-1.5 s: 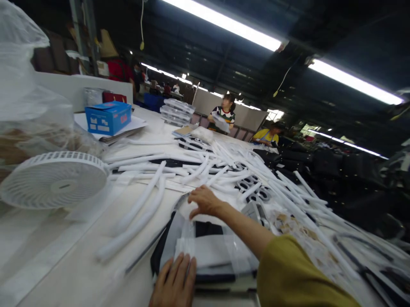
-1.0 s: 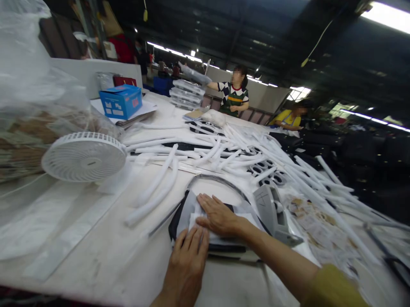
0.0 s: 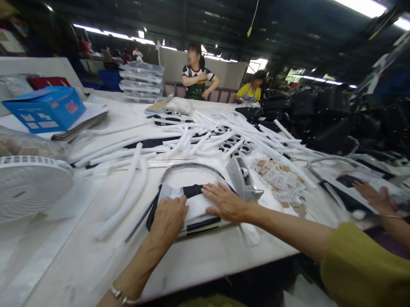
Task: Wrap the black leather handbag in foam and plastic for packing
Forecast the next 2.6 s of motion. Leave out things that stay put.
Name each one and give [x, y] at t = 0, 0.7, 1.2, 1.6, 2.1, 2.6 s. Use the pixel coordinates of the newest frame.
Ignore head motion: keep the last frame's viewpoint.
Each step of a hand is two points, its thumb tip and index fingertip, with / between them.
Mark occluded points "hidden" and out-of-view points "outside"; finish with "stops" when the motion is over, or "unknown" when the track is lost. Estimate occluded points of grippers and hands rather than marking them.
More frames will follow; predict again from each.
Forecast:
left hand: [184, 204]/[182, 204] [182, 203]/[180, 206] [216, 220]/[210, 193] [218, 220]/[211, 194] [219, 223]/[214, 198] [218, 221]/[219, 215]
right hand: [207, 211]/[201, 191] [224, 189]/[216, 183] [224, 226]/[218, 186] [223, 223]/[218, 187] [225, 222]/[219, 188] [230, 196]/[222, 187]

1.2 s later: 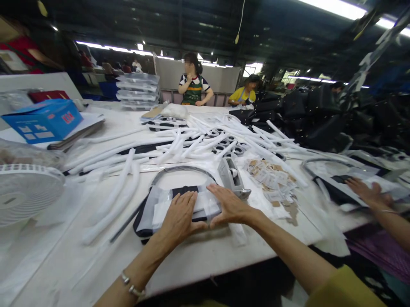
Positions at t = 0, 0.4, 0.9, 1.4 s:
left hand: [203, 222]/[198, 195] [205, 222]/[199, 196] [205, 225]/[201, 199] [204, 223]/[205, 217]
right hand: [210, 228]/[206, 188] [210, 225]/[206, 189] [212, 224]/[207, 190] [218, 198]/[212, 189]

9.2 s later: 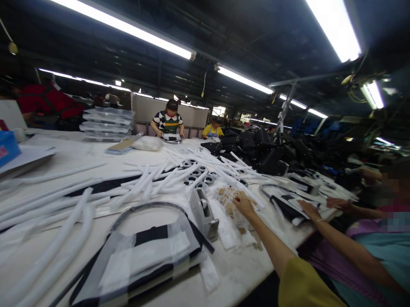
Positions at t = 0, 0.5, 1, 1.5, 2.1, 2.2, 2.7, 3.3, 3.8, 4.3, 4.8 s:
paper hang tag with string: [233, 198] [222, 202] [177, 299] [151, 286] [155, 281] [151, 286] [136, 292] outside outside [147, 259] [139, 234]
right hand: [230, 199]/[231, 199] [227, 191]/[222, 197] [177, 240]/[172, 258] [154, 266]/[154, 269] [153, 263]/[156, 267] [155, 253]/[158, 260] [145, 247]/[142, 254] [125, 265]/[125, 278] [102, 290]/[118, 299] [125, 230]/[127, 230] [122, 235]/[120, 234]

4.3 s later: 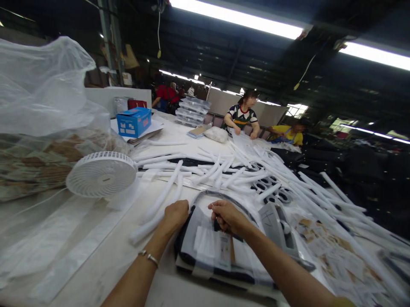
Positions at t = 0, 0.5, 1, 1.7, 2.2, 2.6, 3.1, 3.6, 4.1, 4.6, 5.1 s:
black handbag with white foam wrapping: [224, 249] [218, 240] stops
paper hang tag with string: [227, 247] [214, 215] [213, 213] [198, 208] [198, 209] [196, 200] [191, 201] [193, 204] [187, 199] [181, 196] [176, 198]
left hand: [189, 207]/[188, 210] [192, 207]/[197, 200] [189, 204]/[190, 206] [189, 194]/[187, 200] [190, 195]/[190, 198] [191, 194]/[190, 199] [189, 193]/[189, 197] [191, 196]/[192, 194] [181, 194]/[181, 197] [183, 197]/[181, 200] [171, 192]/[170, 197]
right hand: [209, 208]/[210, 208] [200, 207]/[200, 207] [201, 210]/[200, 206] [203, 209]/[196, 202] [200, 217]/[196, 211] [194, 192]/[200, 195] [191, 203]/[191, 202] [192, 195]/[194, 200] [198, 197]/[195, 196] [186, 202]/[185, 203] [190, 203]/[188, 203]

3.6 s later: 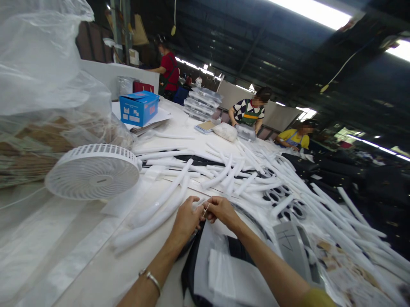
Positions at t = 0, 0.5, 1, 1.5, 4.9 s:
paper hang tag with string: [203, 214] [196, 208] [190, 204] [184, 207] hidden
left hand: [202, 205]/[202, 201] [191, 202]/[190, 205] [193, 206]/[190, 209] [179, 198]/[178, 204] unknown
right hand: [203, 204]/[204, 209] [210, 206]/[205, 203] [196, 211]/[194, 212] [200, 214]/[197, 213] unknown

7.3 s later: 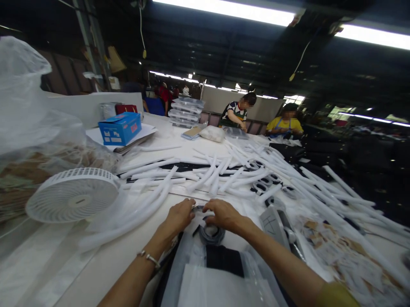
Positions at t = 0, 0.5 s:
left hand: [192, 215]/[196, 205] [192, 215]/[194, 214]

